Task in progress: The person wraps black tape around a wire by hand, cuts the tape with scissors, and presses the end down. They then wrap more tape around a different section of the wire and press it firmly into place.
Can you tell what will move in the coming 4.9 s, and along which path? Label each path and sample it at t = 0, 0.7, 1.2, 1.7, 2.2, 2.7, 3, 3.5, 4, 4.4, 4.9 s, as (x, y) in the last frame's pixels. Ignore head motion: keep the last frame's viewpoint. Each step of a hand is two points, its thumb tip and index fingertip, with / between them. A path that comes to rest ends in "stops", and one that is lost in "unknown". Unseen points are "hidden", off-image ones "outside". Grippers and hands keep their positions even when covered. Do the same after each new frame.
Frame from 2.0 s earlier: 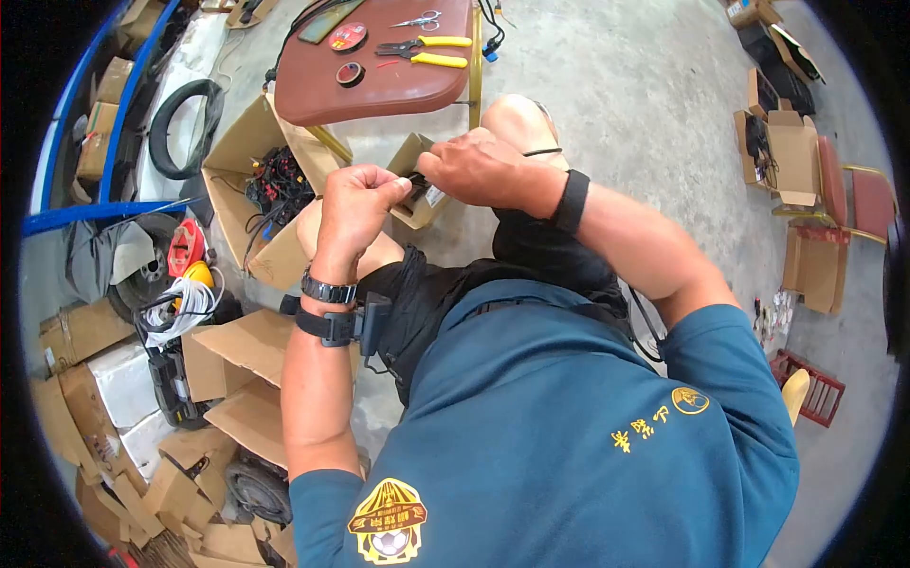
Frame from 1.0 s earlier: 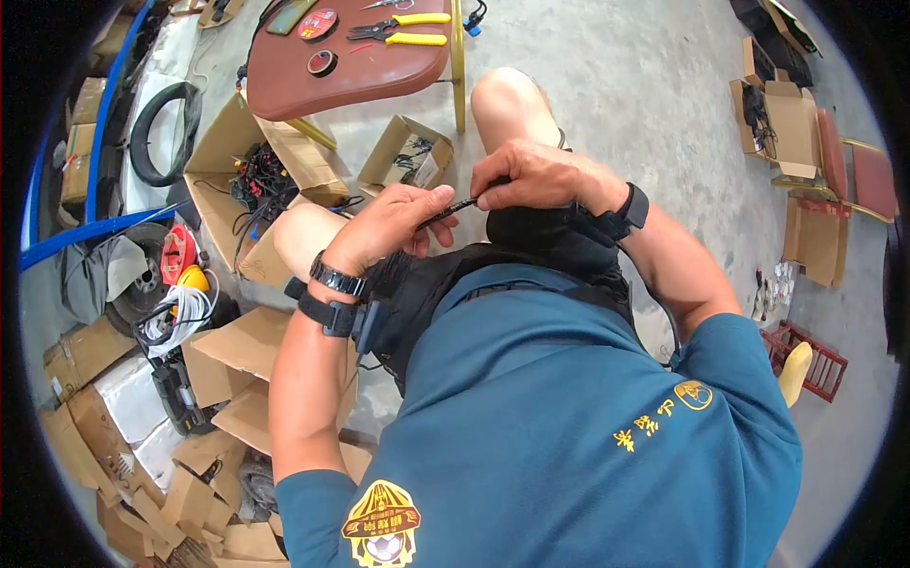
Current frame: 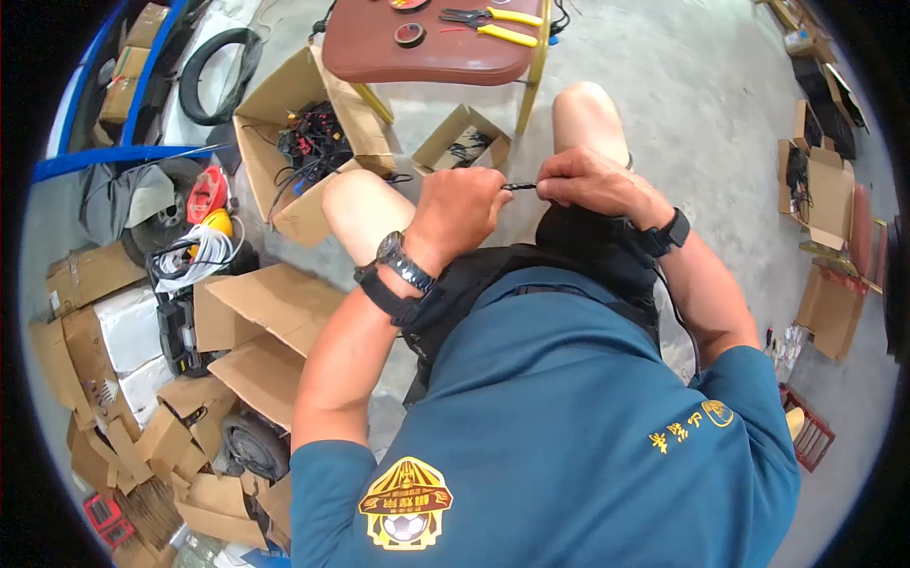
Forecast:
black cable with taped splice: (519, 186) (480, 160) (424, 189) (440, 200) (440, 203) (441, 160) (415, 108) outside outside outside outside
left hand: (508, 198)/(497, 193) (332, 178)/(327, 187) (306, 225)/(305, 236) (308, 226)/(307, 226) (304, 234)/(304, 234) (288, 217)/(285, 216) (250, 185)/(242, 182) (221, 78)/(221, 71) (263, 4)/(261, 2) (285, 16)/(284, 13) (300, 40)/(297, 34)
right hand: (540, 191)/(547, 200) (632, 171)/(637, 172) (623, 121)/(617, 113) (625, 128)/(624, 96) (621, 125)/(627, 88) (641, 106)/(635, 92) (655, 61)/(663, 52) outside outside outside (619, 13)/(619, 14)

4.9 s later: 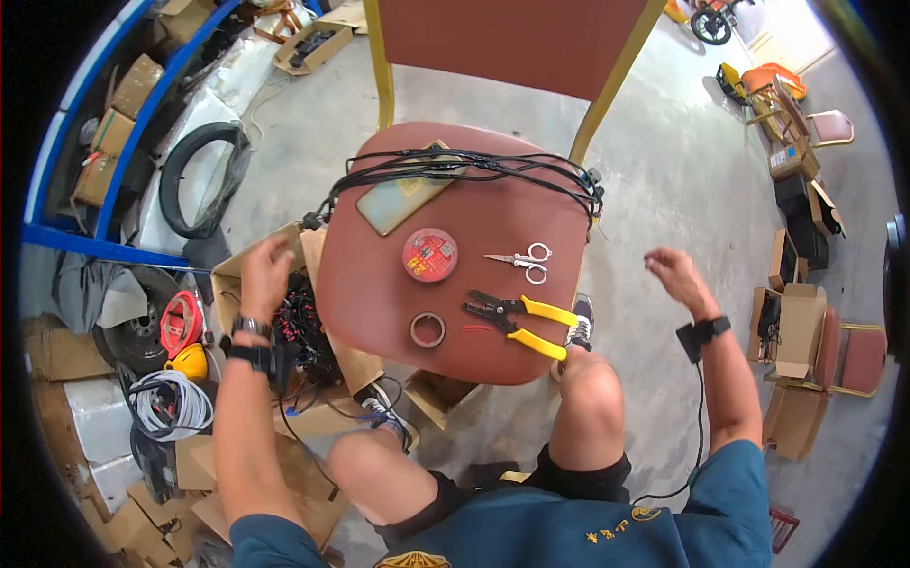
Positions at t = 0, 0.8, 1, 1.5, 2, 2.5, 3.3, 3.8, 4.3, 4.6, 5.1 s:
left hand: (288, 254)/(285, 239) (325, 500)/(317, 489) (361, 485)/(355, 478) (344, 470)/(341, 462) (352, 488)/(343, 479) (360, 477)/(357, 475) (370, 476)/(361, 470) (376, 476)/(367, 470) (380, 477)/(372, 471) stops

